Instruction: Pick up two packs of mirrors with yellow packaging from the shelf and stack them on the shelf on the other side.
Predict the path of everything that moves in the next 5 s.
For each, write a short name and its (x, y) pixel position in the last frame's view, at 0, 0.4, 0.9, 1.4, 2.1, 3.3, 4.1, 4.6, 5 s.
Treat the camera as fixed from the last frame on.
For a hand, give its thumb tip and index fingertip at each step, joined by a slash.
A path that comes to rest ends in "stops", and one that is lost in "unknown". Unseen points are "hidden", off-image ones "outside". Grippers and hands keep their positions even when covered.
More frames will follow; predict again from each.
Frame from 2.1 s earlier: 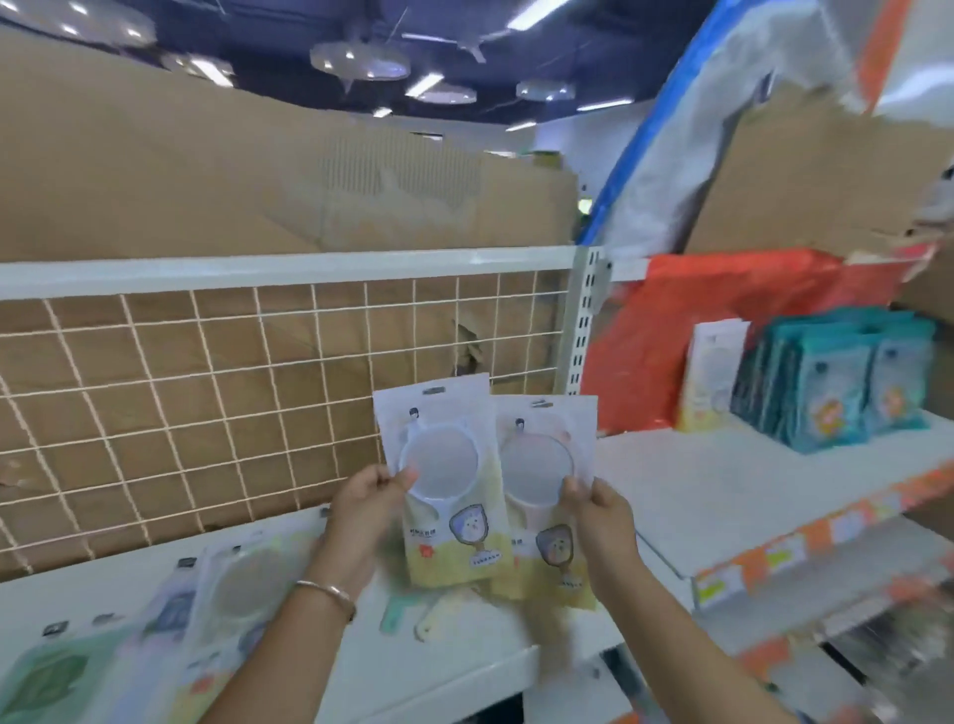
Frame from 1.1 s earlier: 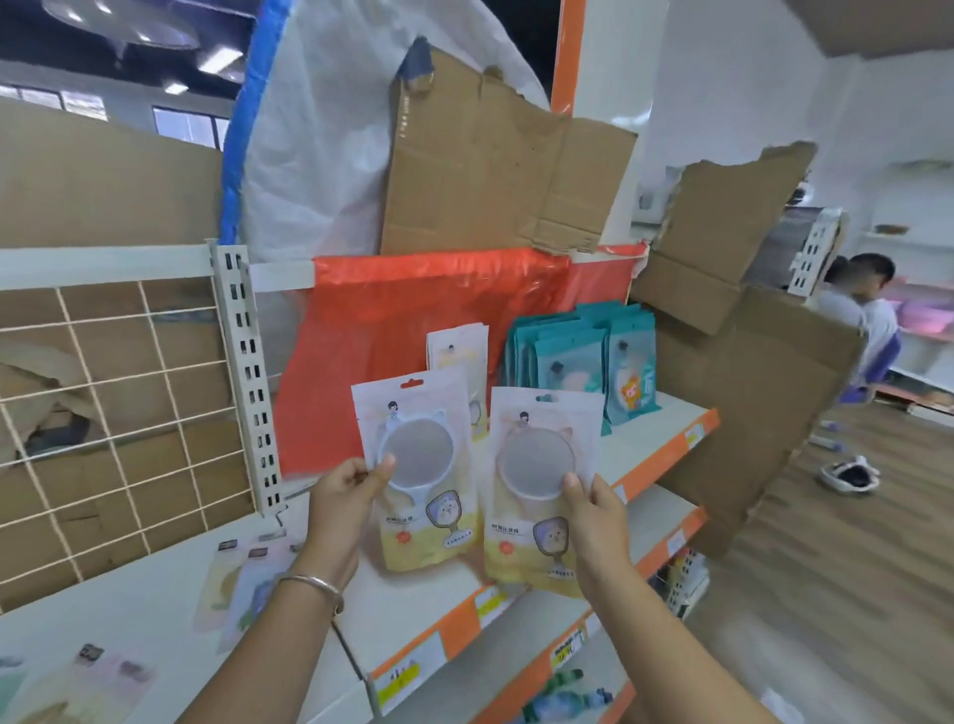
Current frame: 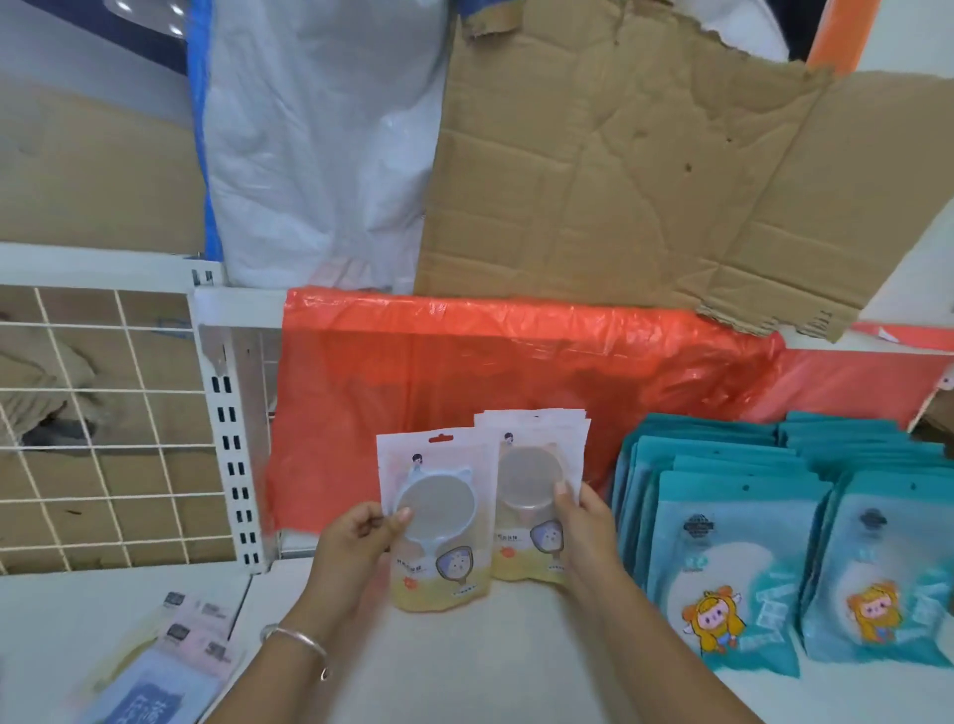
yellow pack with blue round mirror: (440, 518) (476, 529) (514, 526) (514, 518) (519, 515) (532, 521) (547, 491) (537, 496) (538, 497)
stack of yellow mirror packs: (534, 419) (534, 419) (534, 419) (534, 419) (534, 419) (528, 418) (552, 411) (536, 413) (541, 413)
left hand: (411, 508)/(398, 534) (449, 518)/(420, 552) (492, 515)/(472, 532) (479, 516)/(489, 509) (442, 502)/(448, 496) (495, 472)/(479, 455) (551, 450)/(497, 424) (510, 439)/(473, 419) (522, 453)/(499, 449)
right hand: (555, 485)/(546, 480) (555, 491)/(547, 484) (555, 520)/(570, 501) (528, 522)/(553, 497) (548, 513)/(551, 510) (525, 510)/(568, 473) (526, 499)/(543, 470) (539, 468)/(554, 455) (542, 472)/(551, 470)

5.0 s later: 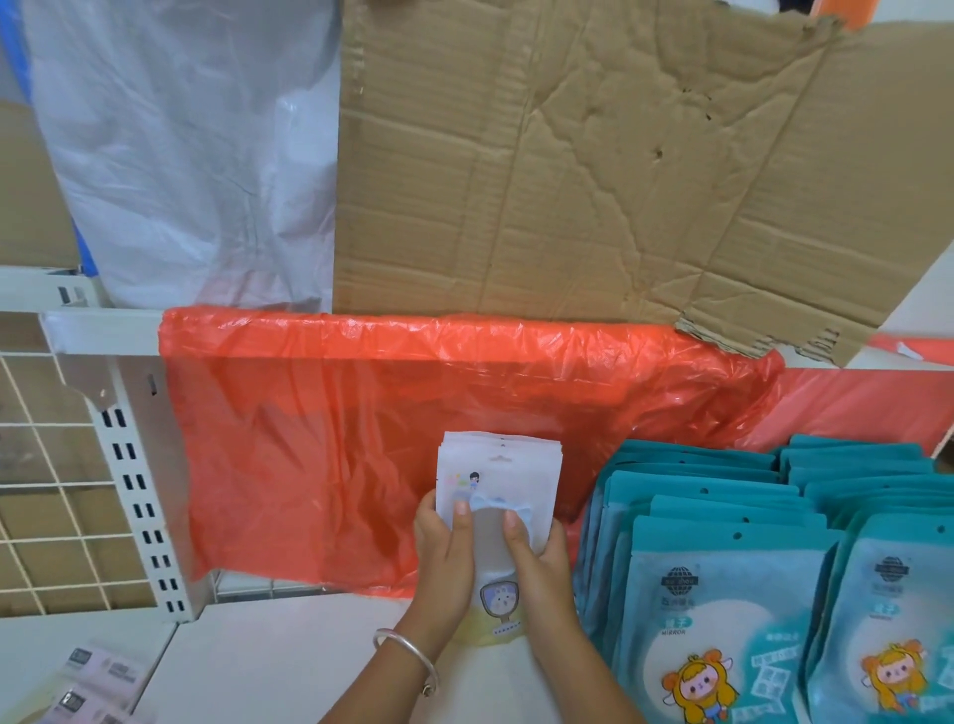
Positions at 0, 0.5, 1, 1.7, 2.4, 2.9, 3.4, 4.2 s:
stack of yellow mirror packs: (501, 440) (494, 441) (485, 477) stops
left hand: (470, 492)/(453, 482) (437, 526)/(413, 505) (316, 620)/(320, 591) unknown
right hand: (500, 510)/(515, 504) (488, 549)/(553, 521) (420, 650)/(440, 606) unknown

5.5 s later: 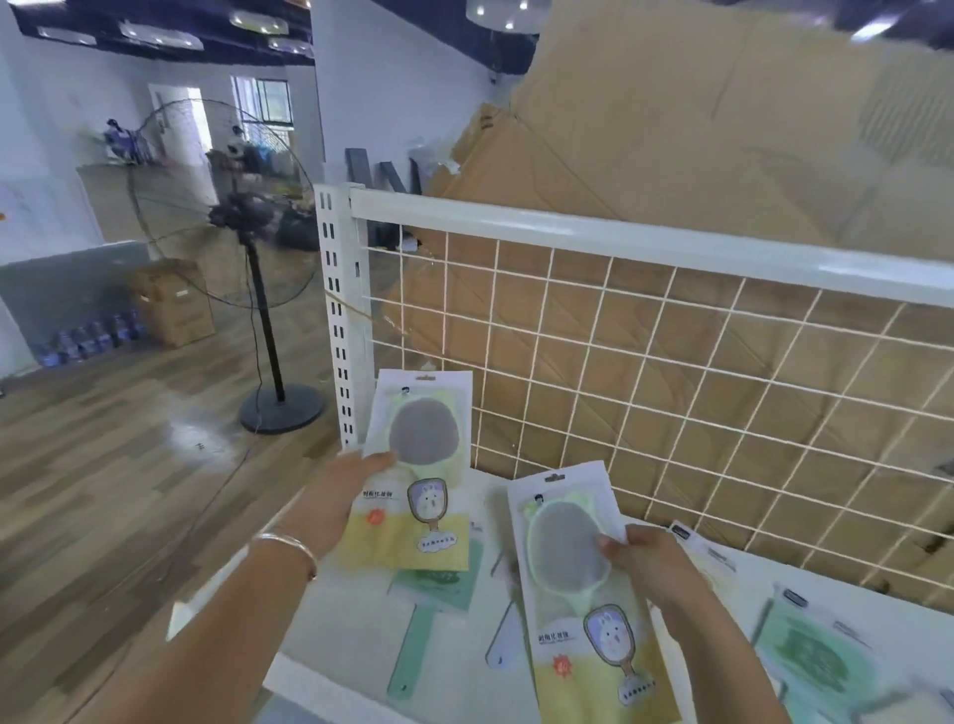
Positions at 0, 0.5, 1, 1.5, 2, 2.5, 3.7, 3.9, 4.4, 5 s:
yellow pack with green oval mirror: (584, 594) outside outside hidden outside outside hidden hidden hidden hidden
yellow pack with green oval mirror: (414, 469) (712, 588) outside outside outside outside outside outside outside outside
left hand: (400, 453)/(397, 459) (718, 579)/(711, 576) outside outside outside outside outside outside outside outside
right hand: (596, 537)/(595, 558) outside unknown

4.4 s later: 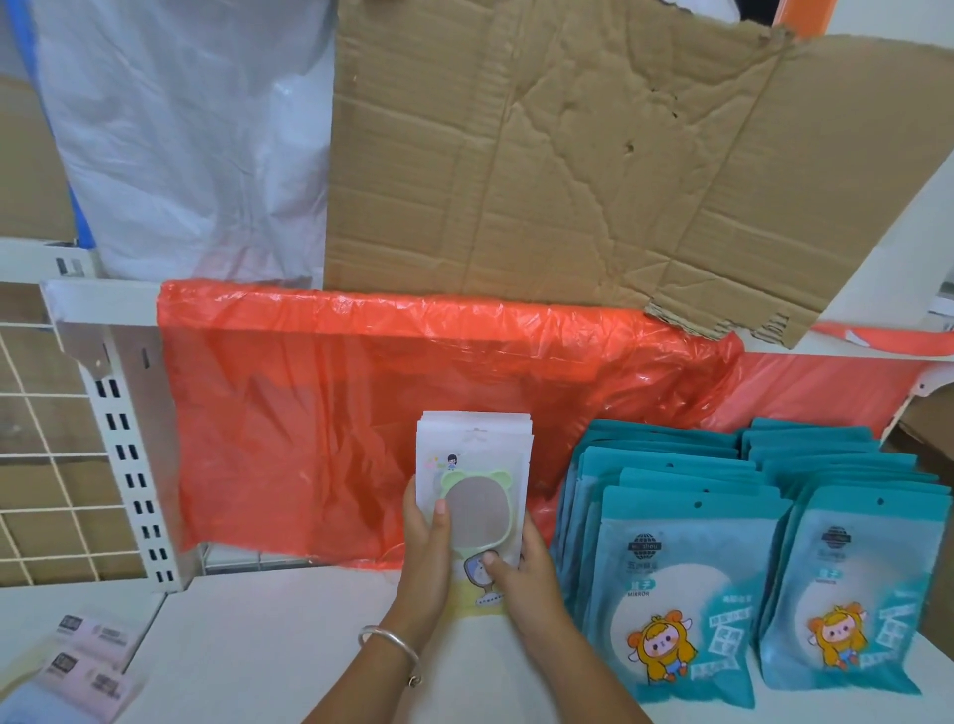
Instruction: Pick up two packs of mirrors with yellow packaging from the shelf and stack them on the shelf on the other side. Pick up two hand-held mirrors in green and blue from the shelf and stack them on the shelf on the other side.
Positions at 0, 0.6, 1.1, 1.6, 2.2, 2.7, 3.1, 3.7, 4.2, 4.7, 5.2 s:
left hand: (443, 493)/(433, 464) (450, 503)/(408, 471) (350, 555)/(322, 520) outside unknown
right hand: (478, 556)/(503, 505) (478, 563)/(529, 534) (419, 614)/(448, 568) outside outside outside outside outside outside outside outside

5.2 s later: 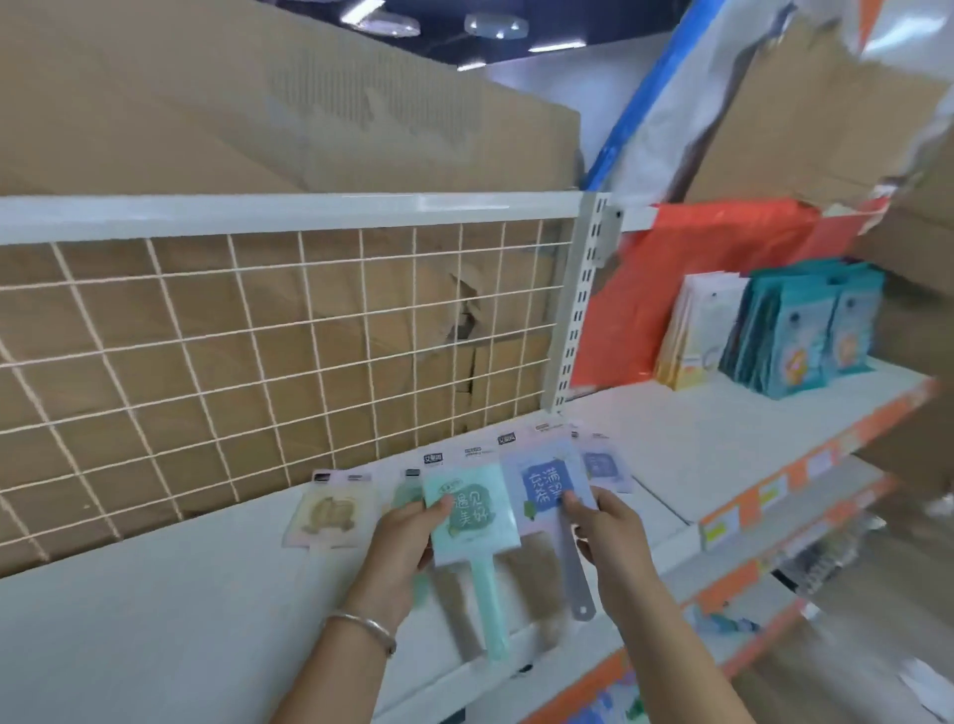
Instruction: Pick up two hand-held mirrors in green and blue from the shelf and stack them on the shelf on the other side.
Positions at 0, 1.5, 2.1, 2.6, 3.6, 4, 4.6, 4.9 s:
green hand-held mirror: (470, 509) (641, 392) (623, 384) (676, 369) (625, 368) (611, 375) (642, 366) (642, 352)
blue hand-held mirror: (546, 481) (751, 344) (751, 311) (820, 283) (723, 301) (699, 315) (790, 271) (790, 271)
left hand: (454, 502)/(462, 503) (630, 391)/(632, 393) (613, 389)/(612, 390) (660, 371)/(670, 374) (609, 372)/(603, 372) (593, 384)/(593, 384) (624, 373)/(623, 375) (621, 364)/(628, 363)
right hand: (564, 498)/(557, 505) (697, 377)/(699, 358) (676, 367)/(671, 357) (700, 328)/(682, 342) (627, 355)/(624, 352) (618, 365)/(616, 369) (652, 379)/(642, 347) (667, 361)/(665, 337)

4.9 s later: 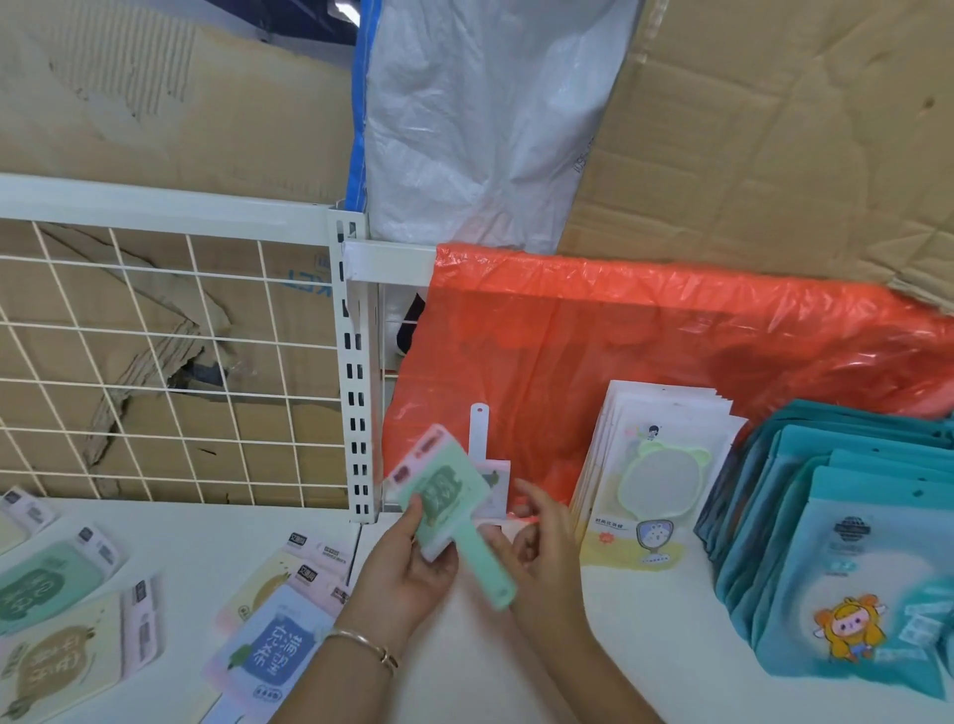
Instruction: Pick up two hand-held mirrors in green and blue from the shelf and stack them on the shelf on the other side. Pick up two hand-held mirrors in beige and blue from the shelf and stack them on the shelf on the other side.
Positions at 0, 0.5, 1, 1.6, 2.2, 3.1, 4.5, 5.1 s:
green hand-held mirror: (441, 493) (444, 512) (453, 501) (456, 471) (448, 471) (366, 550) stops
blue hand-held mirror: (277, 648) (277, 648) (277, 648) (277, 648) (277, 648) (277, 648) (357, 563) (419, 556)
beige hand-held mirror: (268, 588) (268, 588) (268, 588) (268, 588) (268, 588) (268, 588) (264, 615) (165, 640)
left hand: (432, 496)/(446, 498) (458, 521)/(480, 515) (453, 554)/(461, 550) (460, 517)/(468, 484) (451, 509)/(447, 473) (272, 560)/(281, 531) (230, 671)/(214, 652) (226, 509)/(199, 502)
right hand: (485, 523)/(505, 481) (499, 504)/(497, 497) (500, 467)/(489, 460) (499, 485)/(497, 461) (495, 490)/(501, 479) (362, 566)/(328, 553) (337, 492)/(339, 510) (438, 484)/(441, 510)

